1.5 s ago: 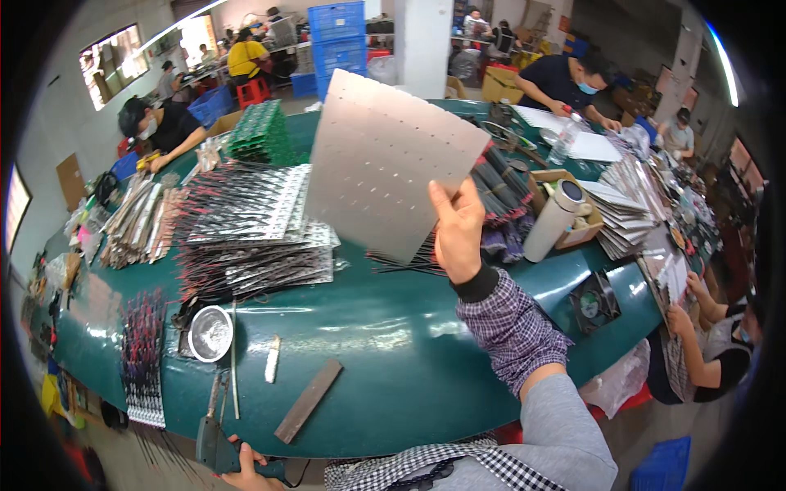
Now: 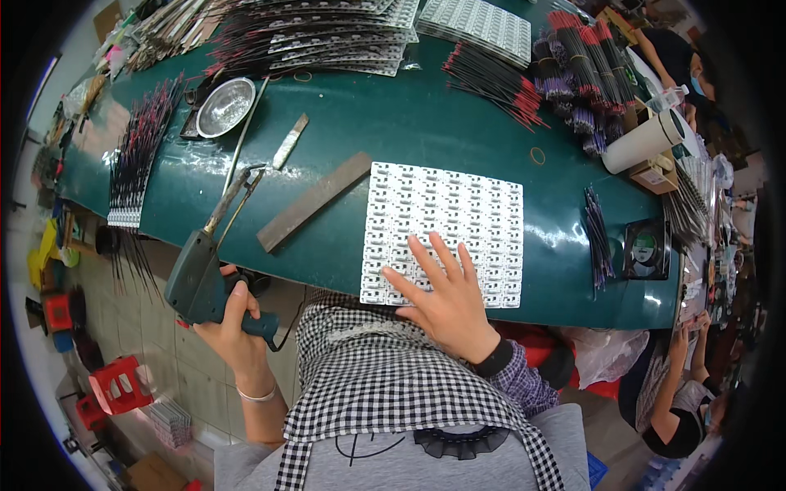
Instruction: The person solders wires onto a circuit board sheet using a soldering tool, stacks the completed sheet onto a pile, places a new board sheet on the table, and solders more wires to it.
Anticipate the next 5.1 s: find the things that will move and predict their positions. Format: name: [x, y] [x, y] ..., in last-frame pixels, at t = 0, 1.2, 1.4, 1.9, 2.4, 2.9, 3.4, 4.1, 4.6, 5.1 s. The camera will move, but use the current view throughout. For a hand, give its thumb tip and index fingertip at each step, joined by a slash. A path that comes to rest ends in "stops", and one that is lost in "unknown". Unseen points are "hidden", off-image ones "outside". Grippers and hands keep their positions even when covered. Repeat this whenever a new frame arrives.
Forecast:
green soldering gun: [199, 273] [212, 223] [205, 220] [182, 248] [190, 239] [211, 216] [235, 212] [232, 188] [245, 185] [246, 201]
white circuit board sheet: [443, 236] [429, 219] [416, 208] [415, 206] [415, 206] [416, 212] [379, 208] [366, 205] stops
rusty flat metal bar: [314, 200] [314, 200] [314, 200] [312, 199] [350, 193] [302, 164] stops
left hand: [238, 284]/[220, 264] [249, 237]/[241, 221] [239, 234]/[231, 221] [214, 255]/[201, 243] [223, 246]/[214, 235] [247, 241]/[231, 212] [277, 244]/[251, 199] [269, 211]/[256, 190] [283, 212]/[274, 196] [282, 226]/[254, 193]
right hand: [403, 314]/[391, 271] [374, 287]/[369, 243] [368, 281]/[360, 232] [316, 223]/[288, 215] [365, 224]/[330, 221] [417, 281]/[401, 239] [357, 278]/[347, 229] [469, 101]/[475, 76] [461, 82]/[466, 79] [469, 73]/[470, 70]

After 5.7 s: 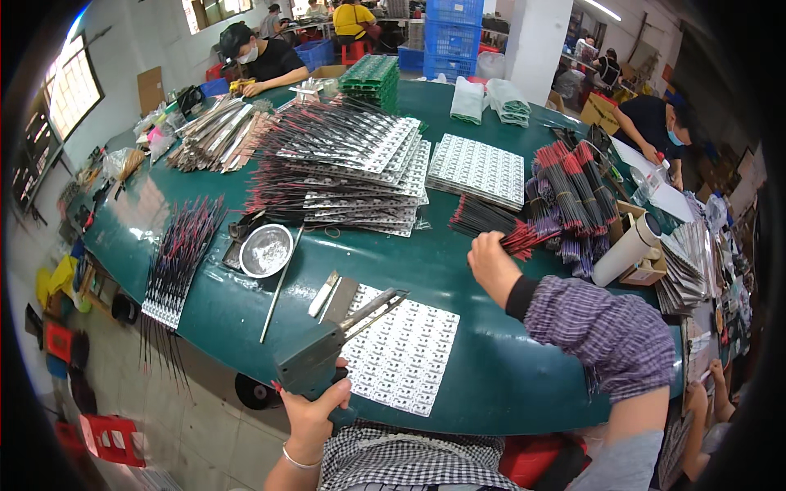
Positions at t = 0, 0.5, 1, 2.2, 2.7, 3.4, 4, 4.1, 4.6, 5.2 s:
green soldering gun: [316, 360] [305, 370] [351, 358] [381, 351] [381, 351] [389, 360] [389, 360] [384, 360] [396, 361] [364, 363]
handful of black red-tipped wires: [501, 242] [476, 297] [495, 321] [482, 323] [483, 318] stops
left hand: [346, 385]/[322, 350] [338, 400]/[311, 360] [381, 391]/[357, 349] [400, 377]/[388, 355] [400, 376]/[389, 355] [400, 383]/[391, 363] [404, 380]/[400, 375] [400, 379]/[395, 374] [406, 380]/[401, 376] [384, 388]/[373, 361]
right hand: [484, 264]/[485, 250] [469, 302]/[474, 297] [480, 326]/[484, 325] [469, 325]/[477, 324] [470, 320]/[474, 325] [470, 323]/[473, 325] [469, 322]/[472, 325] [469, 322]/[473, 325] [470, 321]/[477, 325] [473, 321]/[479, 323]

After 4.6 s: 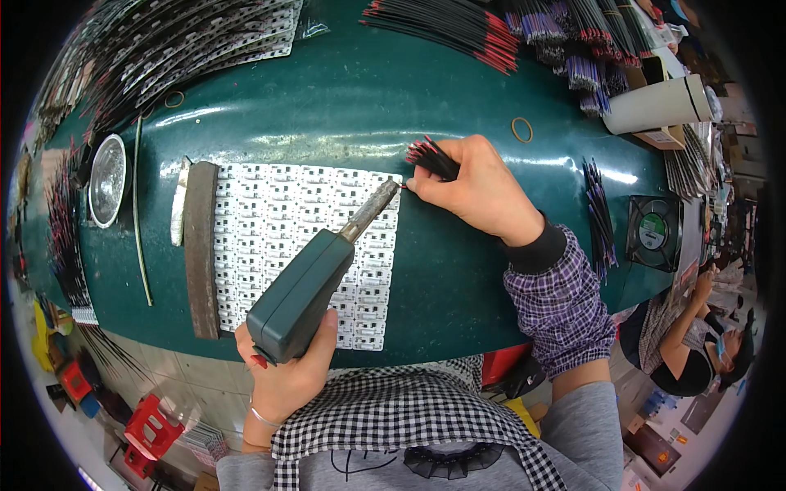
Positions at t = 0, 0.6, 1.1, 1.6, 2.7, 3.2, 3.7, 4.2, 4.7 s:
green soldering gun: [307, 286] [261, 307] [266, 310] [276, 303] [307, 296] [292, 306] [307, 301] [271, 314] [262, 320]
handful of black red-tipped wires: [440, 163] [443, 170] [448, 199] [442, 197] [439, 199] [437, 191] [436, 187] [437, 190] [446, 212]
left hand: [331, 317]/[322, 311] [305, 333]/[273, 298] [315, 339]/[285, 303] [316, 335]/[277, 295] [339, 333]/[324, 324] [323, 334]/[303, 316] [334, 339]/[322, 329] [312, 338]/[288, 314] [310, 345]/[280, 311]
right hand: [422, 180]/[435, 183] [427, 181]/[438, 180] [428, 209]/[428, 189] [419, 204]/[427, 190] [419, 201]/[433, 201] [419, 199]/[432, 197] [417, 198]/[428, 194] [417, 199]/[428, 194] [425, 214]/[430, 197]

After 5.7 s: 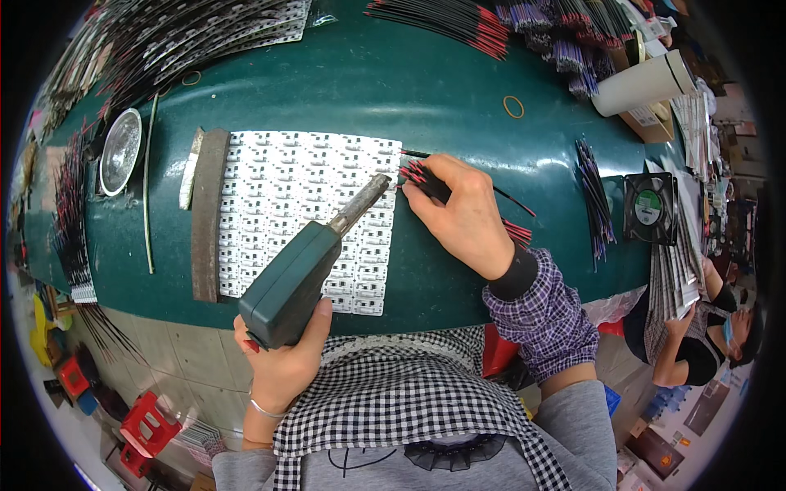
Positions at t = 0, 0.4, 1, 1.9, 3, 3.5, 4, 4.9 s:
green soldering gun: [296, 276] [308, 274] [300, 280] [265, 297] [293, 296] [305, 294] [295, 298] [270, 310]
handful of black red-tipped wires: [435, 187] [434, 185] [436, 171] [451, 178] [430, 201] [430, 199] [432, 190] [436, 188]
left hand: [324, 305]/[306, 288] [333, 302]/[320, 297] [329, 306]/[314, 299] [309, 320]/[286, 294] [322, 318]/[308, 308] [330, 317]/[318, 310] [323, 320]/[309, 312] [307, 331]/[285, 306]
right hand: [414, 188]/[419, 175] [413, 186]/[422, 176] [415, 178]/[427, 179] [430, 187]/[432, 172] [413, 205]/[421, 199] [413, 204]/[426, 204] [414, 198]/[424, 191] [417, 198]/[422, 184]

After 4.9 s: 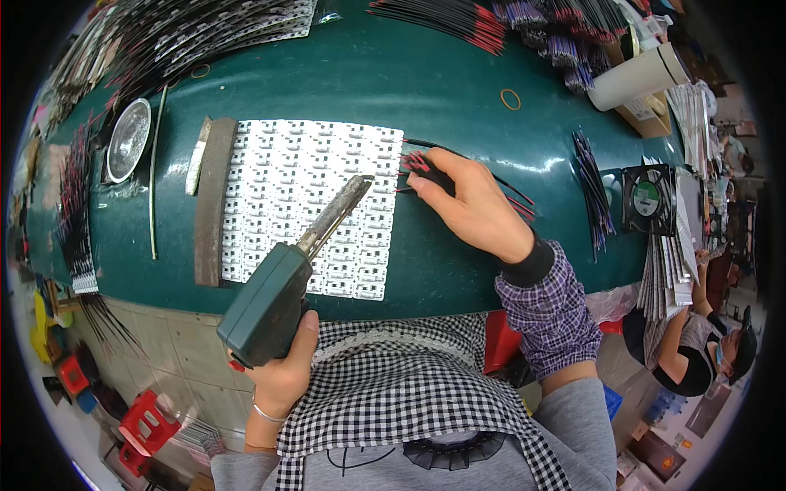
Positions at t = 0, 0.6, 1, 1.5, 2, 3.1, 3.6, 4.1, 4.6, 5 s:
green soldering gun: [271, 296] [274, 300] [297, 296] [305, 295] [293, 303] [273, 313] [280, 315] [298, 313] [289, 321] [299, 319]
handful of black red-tipped wires: [436, 176] [433, 203] [431, 202] [430, 202] [430, 197] [441, 192] [432, 218] [432, 217] [430, 216] [431, 203]
left hand: [307, 317]/[287, 292] [308, 323]/[286, 295] [324, 319]/[312, 309] [329, 318]/[318, 313] [322, 323]/[310, 315] [307, 333]/[288, 307] [311, 339]/[289, 310] [321, 339]/[307, 315] [322, 337]/[310, 327] [323, 339]/[310, 327]
right hand: [418, 185]/[423, 173] [414, 210]/[419, 193] [413, 209]/[422, 200] [411, 209]/[421, 201] [412, 205]/[420, 196] [421, 203]/[425, 191] [412, 226]/[416, 209] [410, 226]/[415, 209] [412, 226]/[420, 214] [415, 220]/[420, 213]

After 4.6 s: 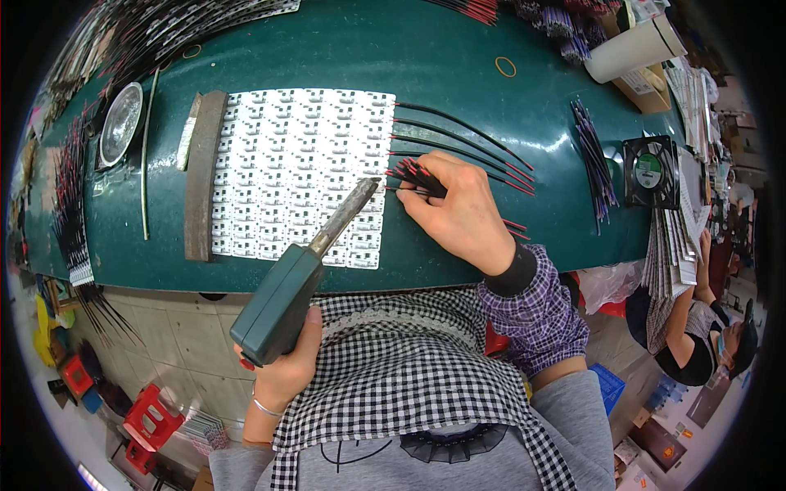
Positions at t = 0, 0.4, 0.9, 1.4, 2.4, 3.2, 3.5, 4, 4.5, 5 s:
green soldering gun: [281, 295] [292, 292] [273, 303] [265, 304] [283, 304] [287, 309] [295, 308] [278, 314] [302, 305] [276, 311]
handful of black red-tipped wires: [427, 183] [428, 169] [428, 171] [456, 174] [430, 207] [427, 201] [427, 194] [417, 188] [473, 195] [422, 211]
left hand: [316, 311]/[304, 300] [317, 313]/[304, 301] [313, 322]/[296, 302] [301, 322]/[283, 296] [314, 322]/[300, 310] [319, 326]/[309, 318] [322, 327]/[311, 319] [313, 334]/[302, 323] [327, 324]/[315, 312] [309, 329]/[294, 317]
right hand: [408, 193]/[416, 181] [412, 186]/[417, 180] [412, 189]/[418, 181] [427, 185]/[427, 164] [404, 210]/[408, 196] [405, 207]/[411, 197] [407, 202]/[414, 197] [400, 200]/[411, 195] [447, 197]/[445, 184] [400, 219]/[408, 205]

